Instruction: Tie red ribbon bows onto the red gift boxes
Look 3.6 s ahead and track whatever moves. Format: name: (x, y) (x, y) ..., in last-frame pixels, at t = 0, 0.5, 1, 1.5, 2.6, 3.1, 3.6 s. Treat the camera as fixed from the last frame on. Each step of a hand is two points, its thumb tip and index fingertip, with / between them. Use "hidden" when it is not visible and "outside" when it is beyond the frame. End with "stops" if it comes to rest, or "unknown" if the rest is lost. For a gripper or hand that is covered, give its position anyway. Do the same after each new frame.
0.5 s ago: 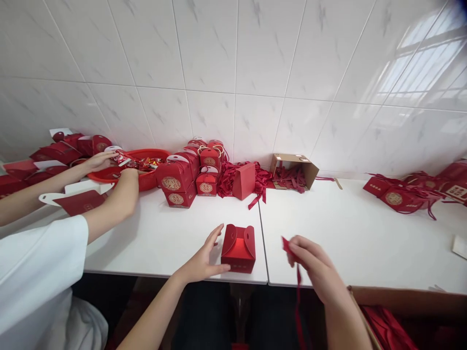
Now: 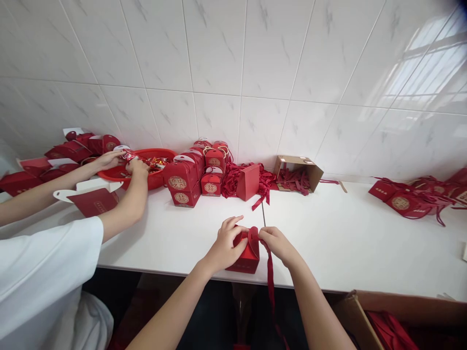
red ribbon: (271, 282) (271, 281) (265, 282) (319, 260) (260, 276) (261, 260) (264, 241)
left hand: (247, 239)/(252, 234) (243, 232)/(247, 235) (243, 229)/(246, 233) (230, 236)/(230, 233) (232, 232)/(231, 241) (226, 230)/(226, 234) (227, 238)/(222, 240)
right hand: (259, 235)/(265, 243) (256, 235)/(264, 242) (251, 232)/(248, 225) (410, 268)/(389, 270) (242, 230)/(240, 232) (265, 251)/(264, 249) (280, 247)/(282, 246)

